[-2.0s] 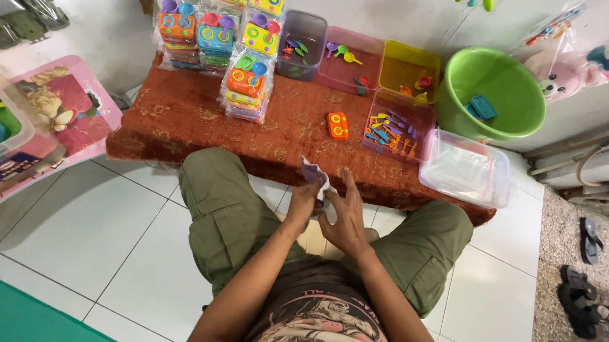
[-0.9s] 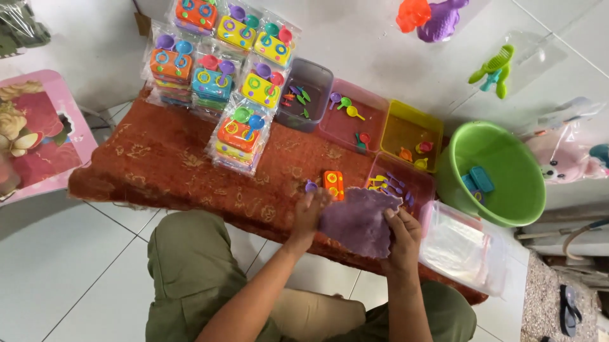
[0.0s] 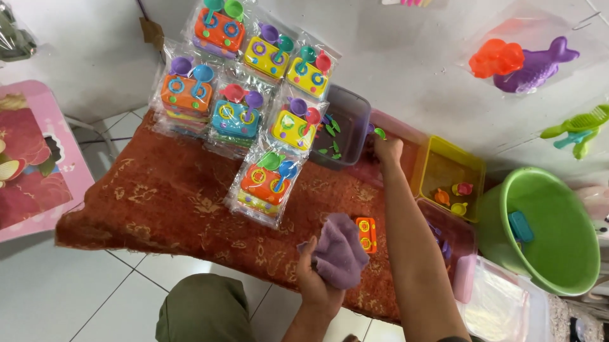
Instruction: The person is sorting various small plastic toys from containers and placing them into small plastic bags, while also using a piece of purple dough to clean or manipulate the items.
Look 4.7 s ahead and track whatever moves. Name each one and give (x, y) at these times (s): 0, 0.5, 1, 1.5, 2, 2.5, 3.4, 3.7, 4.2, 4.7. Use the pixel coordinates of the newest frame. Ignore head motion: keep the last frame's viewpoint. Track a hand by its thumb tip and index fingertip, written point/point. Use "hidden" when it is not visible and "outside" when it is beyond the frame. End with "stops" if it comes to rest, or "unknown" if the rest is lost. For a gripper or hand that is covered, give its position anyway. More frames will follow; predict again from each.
purple cloth: (340, 251) (328, 248) (367, 232) (402, 241) (373, 239) (368, 244) (362, 257) (371, 217) (369, 246) (386, 248)
green toy pan: (380, 133) (373, 168) (396, 221) (423, 224) hidden hidden hidden hidden hidden hidden
left hand: (312, 242)/(332, 240) (283, 244)/(305, 252) (344, 207)/(363, 208) (410, 240)/(409, 200) (374, 227)/(384, 214) (364, 229)/(383, 221) (362, 243)/(377, 225) (365, 223)/(372, 206) (366, 238)/(379, 218) (377, 247)/(397, 229)
right hand: (375, 134)/(374, 140) (377, 186)/(374, 186) (407, 235)/(411, 226) (427, 239)/(427, 231) (390, 233)/(389, 225) (384, 236)/(384, 230) (386, 242)/(386, 243) (378, 231)/(378, 231) (384, 236)/(389, 233) (391, 236)/(393, 236)

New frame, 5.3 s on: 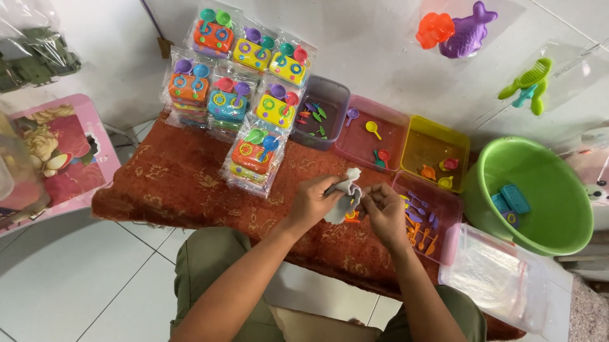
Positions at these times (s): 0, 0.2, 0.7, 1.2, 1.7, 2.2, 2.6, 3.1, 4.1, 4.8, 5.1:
purple cloth: (344, 198) (352, 186) (352, 181) (344, 176) (348, 181) (317, 186) (340, 201) (342, 208) stops
small green toy vegetable: (312, 134) (312, 134) hidden hidden hidden (323, 159) (339, 187) (341, 190) (343, 194) stops
left hand: (342, 186)/(348, 179) (343, 184)/(348, 183) (332, 160)/(342, 159) (318, 153)/(330, 154) (326, 172)/(338, 166) (300, 141)/(316, 172) (329, 177)/(342, 180) (341, 199)/(346, 190) (332, 185)/(350, 182) (341, 199)/(345, 188) (332, 178)/(342, 187)
right hand: (361, 195)/(362, 195) (374, 189)/(376, 189) (356, 186)/(357, 186) (326, 128)/(321, 123) (326, 129)/(329, 128) (332, 169)/(331, 163) (348, 207)/(339, 194) (349, 213)/(341, 204) (348, 205)/(343, 204) stops

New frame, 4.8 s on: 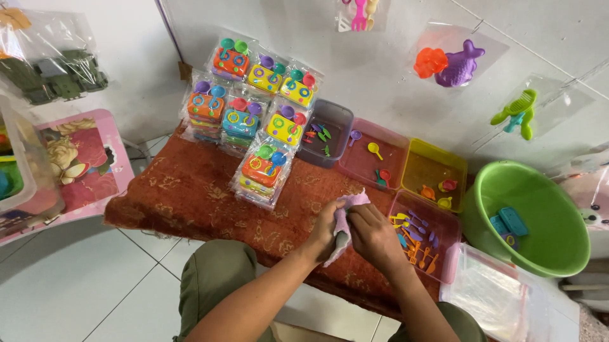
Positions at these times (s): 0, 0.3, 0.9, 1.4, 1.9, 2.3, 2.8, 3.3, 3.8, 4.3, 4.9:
purple cloth: (344, 225) (343, 228) (345, 226) (344, 226) (347, 225) (348, 224) (346, 227) (352, 222) (357, 208) (344, 195) (341, 194)
small green toy vegetable: (347, 213) (347, 214) (347, 212) (347, 210) (354, 203) (356, 202) (339, 204) (323, 207) stops
left hand: (345, 217)/(349, 207) (337, 198)/(346, 206) (343, 200)/(351, 207) (343, 200)/(349, 205) (347, 201)/(357, 203) (345, 201)/(353, 202) (343, 204)/(349, 204) (353, 193)/(354, 201) (335, 181)/(351, 190) (315, 183)/(336, 181) (317, 184)/(340, 182)
right hand: (351, 218)/(346, 223) (351, 219)/(347, 225) (359, 210)/(355, 214) (350, 218)/(346, 219) (360, 210)/(354, 209) (362, 209)/(356, 209) (348, 221)/(344, 222) (364, 212)/(365, 205) (339, 176)/(338, 169) (313, 146)/(315, 138) (358, 139)/(355, 138)

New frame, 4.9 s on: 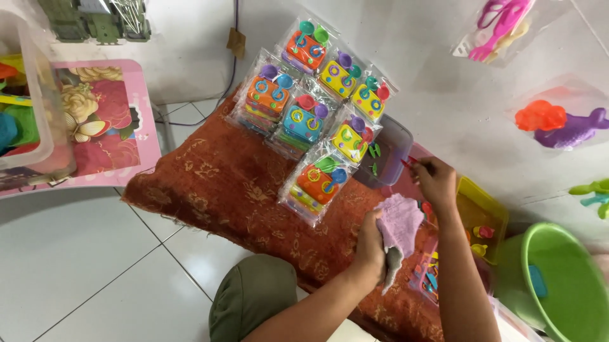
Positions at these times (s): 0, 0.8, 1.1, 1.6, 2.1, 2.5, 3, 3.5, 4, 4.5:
purple cloth: (399, 231) (406, 279) (414, 275) (427, 262) (419, 257) (418, 255) (422, 256) (414, 253) (420, 256) (409, 231)
left hand: (376, 213)/(397, 215) (401, 250)/(413, 265) (407, 251)/(422, 260) (423, 236)/(426, 255) (416, 236)/(430, 248) (414, 234)/(426, 241) (419, 232)/(427, 241) (409, 238)/(418, 243) (426, 232)/(428, 244) (414, 205)/(404, 203)
right hand: (417, 168)/(413, 166) (424, 289)/(422, 279) (436, 290)/(434, 278) (435, 279)/(433, 266) (437, 259)/(435, 252) (432, 265)/(430, 256) (453, 257)/(445, 256) (437, 261)/(431, 261) (441, 258)/(436, 257) (408, 264)/(405, 259)

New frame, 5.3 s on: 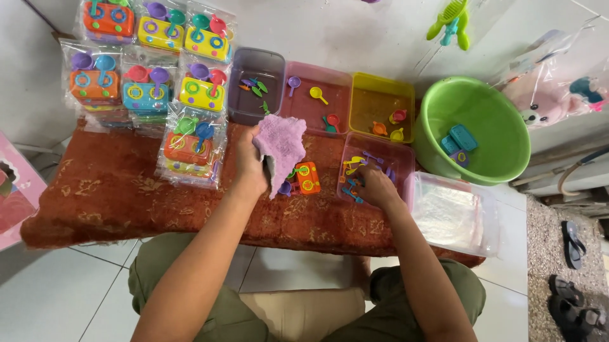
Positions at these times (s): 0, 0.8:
purple cloth: (281, 147) (288, 161)
left hand: (258, 119)/(270, 121) (267, 138)/(275, 141)

